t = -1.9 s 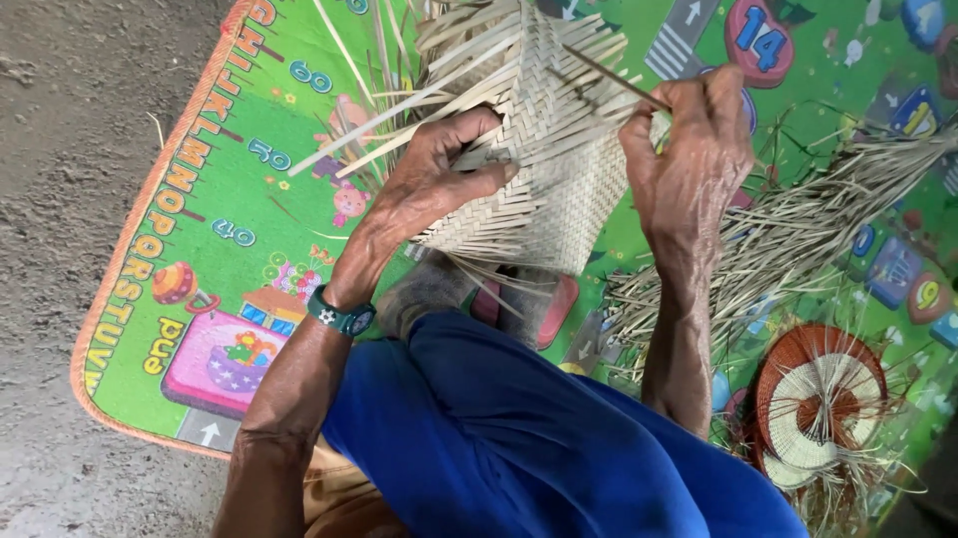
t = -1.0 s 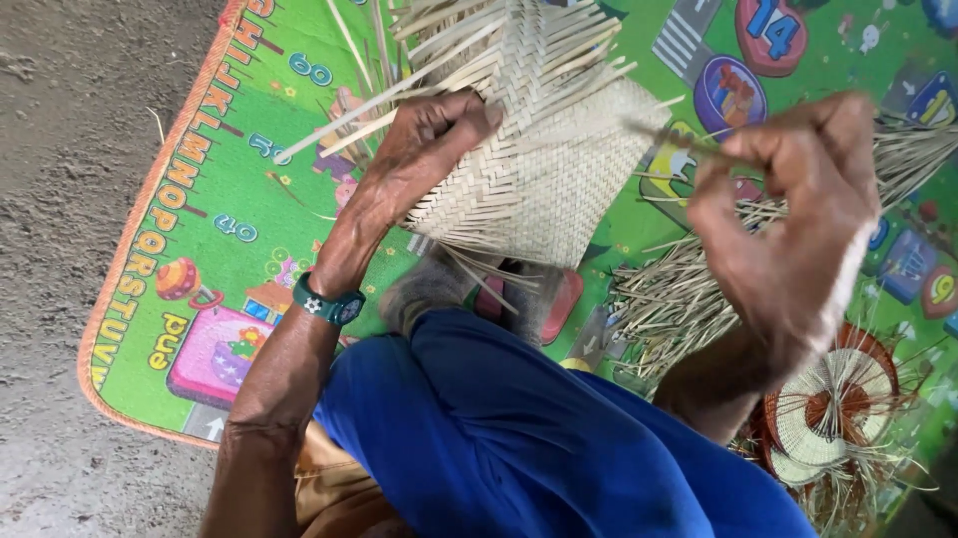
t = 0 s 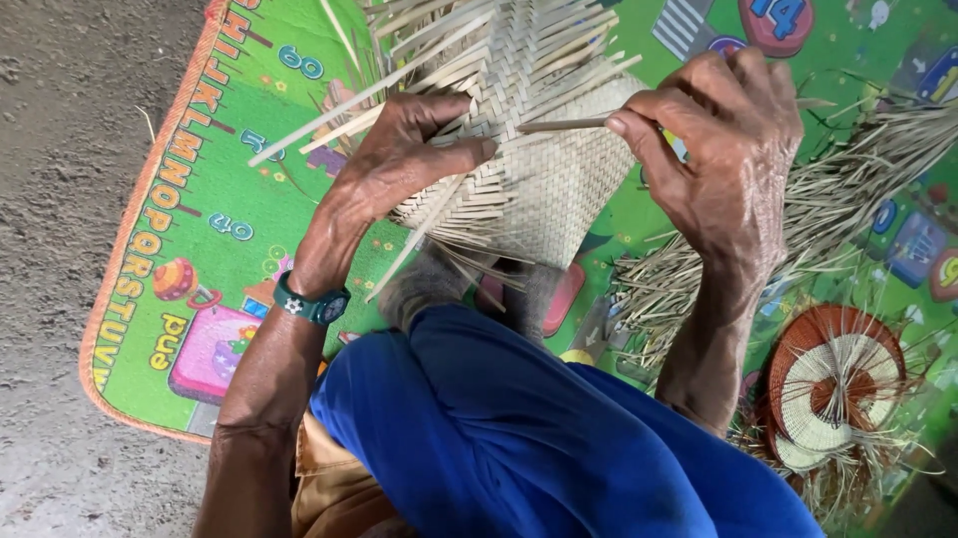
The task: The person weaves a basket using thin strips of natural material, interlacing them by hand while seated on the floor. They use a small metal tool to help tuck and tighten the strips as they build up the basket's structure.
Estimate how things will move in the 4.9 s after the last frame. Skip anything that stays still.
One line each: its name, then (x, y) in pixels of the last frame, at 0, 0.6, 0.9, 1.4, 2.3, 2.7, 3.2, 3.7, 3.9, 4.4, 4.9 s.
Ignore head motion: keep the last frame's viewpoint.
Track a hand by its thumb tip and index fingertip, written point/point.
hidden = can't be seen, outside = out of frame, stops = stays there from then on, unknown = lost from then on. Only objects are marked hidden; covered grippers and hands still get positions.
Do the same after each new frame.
partly woven straw basket: (521, 120) (530, 131) (531, 133) (523, 130) (524, 130) (523, 130) (525, 125) (520, 116) (510, 131) (502, 138) (492, 138)
thin metal weaving tool: (591, 123) (583, 143) (572, 137) (548, 110) (538, 114) (522, 116) (530, 113) (536, 116) (538, 117) (525, 129) (530, 125)
left hand: (495, 146)/(431, 152) (502, 158)/(471, 169) (500, 156)/(466, 159) (395, 119)/(402, 92) (515, 155)/(513, 162) (508, 138)/(507, 142) (525, 140)/(524, 138) (517, 136)/(520, 136) (470, 136)/(475, 128) (446, 135)/(443, 137) (448, 141)/(442, 143)
right hand: (600, 110)/(631, 106) (592, 125)/(614, 120) (576, 127)/(602, 126) (566, 97)/(588, 103) (544, 126)/(540, 80) (535, 138)/(531, 119) (544, 120)/(536, 130) (542, 128)/(543, 129) (534, 131)/(546, 90) (523, 127)/(543, 124) (497, 132)/(553, 122)

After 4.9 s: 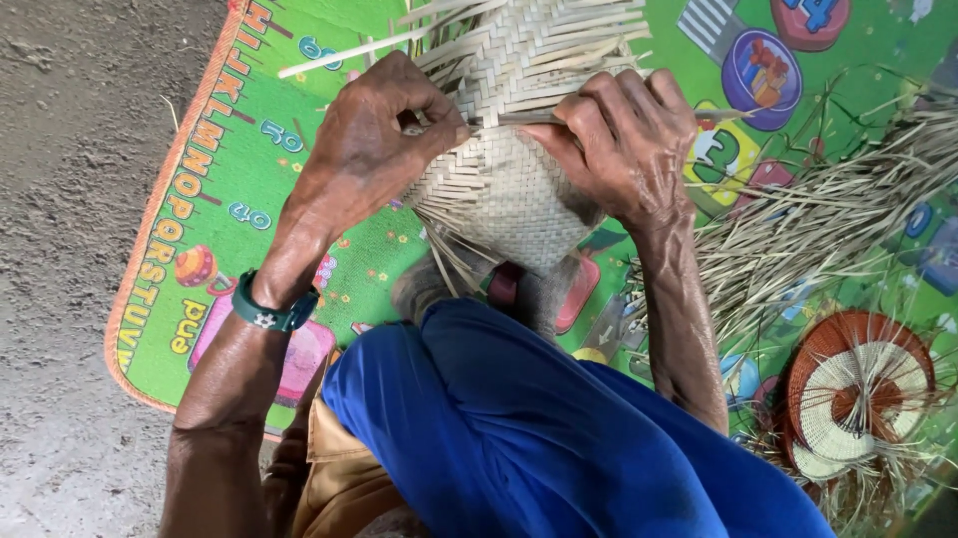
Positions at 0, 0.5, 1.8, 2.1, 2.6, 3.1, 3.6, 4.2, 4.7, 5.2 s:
partly woven straw basket: (506, 131) (501, 131) (502, 132) (511, 133) (513, 108) (520, 99) (540, 121) (542, 111) (541, 112) (545, 121)
thin metal weaving tool: (545, 118) (554, 116) (561, 117) (568, 115) (558, 124) (539, 143) (546, 142) (557, 140) (559, 144) (610, 106)
left hand: (461, 134)/(455, 135) (457, 125)/(443, 136) (471, 120)/(444, 134) (491, 117)/(463, 113) (455, 101)/(443, 101) (472, 70)/(450, 76) (517, 123)/(480, 76) (527, 132)/(492, 77) (529, 128)/(493, 78) (523, 133)/(497, 74)
right hand: (511, 124)/(569, 116) (512, 125)/(582, 114) (506, 124)/(596, 121) (520, 121)/(601, 120) (512, 131)/(584, 124) (514, 145)/(559, 140) (667, 87)/(655, 87) (554, 124)/(551, 105) (558, 120)/(558, 118) (625, 106)/(628, 109)

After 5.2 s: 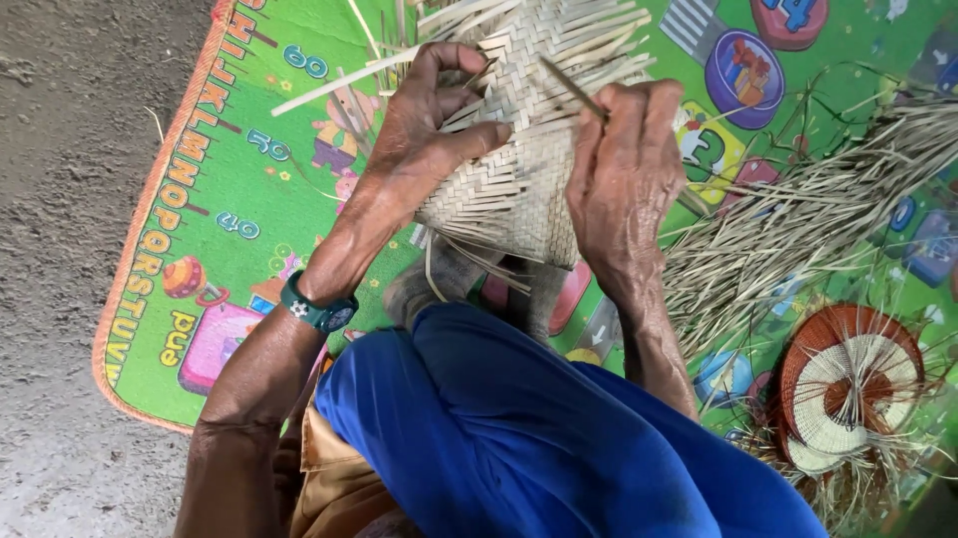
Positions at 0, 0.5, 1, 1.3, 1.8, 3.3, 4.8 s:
partly woven straw basket: (527, 120) (535, 116) (540, 124) (534, 120) (530, 124) (536, 115) (544, 131)
thin metal weaving tool: (590, 103) (692, 68) (720, 64) (599, 126) (584, 108) (567, 123) (565, 133)
left hand: (505, 132)/(478, 74) (493, 137)/(467, 86) (487, 156)/(496, 101) (480, 149)/(486, 93) (459, 147)/(518, 88) (496, 120)/(492, 110) (510, 131)/(508, 114)
right hand: (605, 102)/(608, 106) (689, 77)/(702, 65) (720, 69)/(719, 68) (583, 141)/(594, 109) (587, 112)/(602, 96) (580, 115)/(588, 122) (556, 135)/(583, 128)

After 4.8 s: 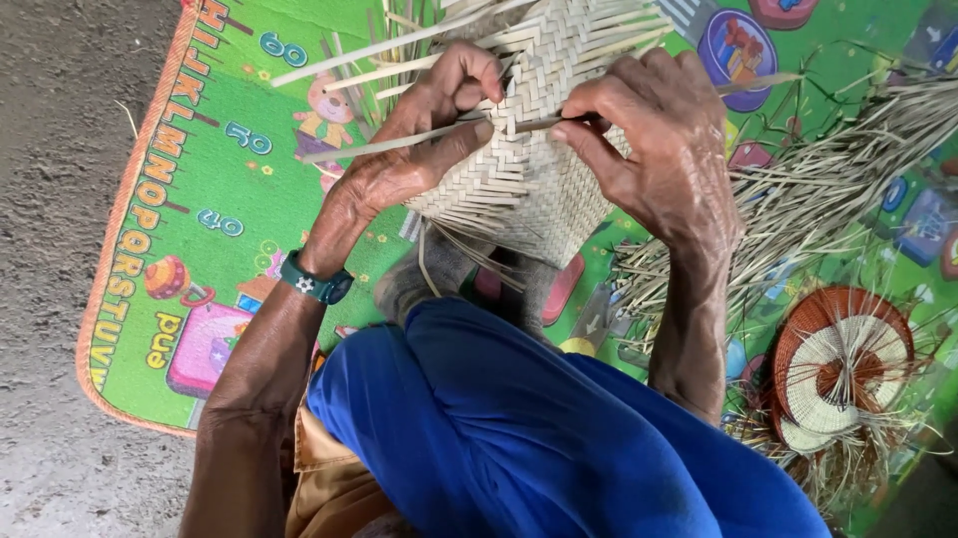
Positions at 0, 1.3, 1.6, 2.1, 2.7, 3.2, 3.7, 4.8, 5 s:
partly woven straw basket: (531, 120) (517, 108) (520, 101) (514, 105) (516, 105) (521, 113) (530, 115) (516, 121) (505, 112)
thin metal weaving tool: (554, 121) (571, 110) (572, 107) (560, 124) (556, 116) (551, 121) (557, 123) (536, 106) (523, 86)
left hand: (496, 121)/(493, 102) (480, 95)/(464, 62) (479, 85)/(467, 66) (489, 114)/(463, 90) (483, 123)/(496, 112) (489, 117)/(498, 121) (504, 122)/(490, 130) (434, 172)/(444, 141) (426, 144)/(456, 127)
right hand: (544, 124)/(573, 115) (572, 98)/(603, 103) (572, 95)/(602, 105) (556, 116)/(597, 123) (556, 106)/(592, 119) (553, 106)/(591, 114) (564, 119)/(595, 124) (530, 103)/(557, 101) (527, 83)/(542, 74)

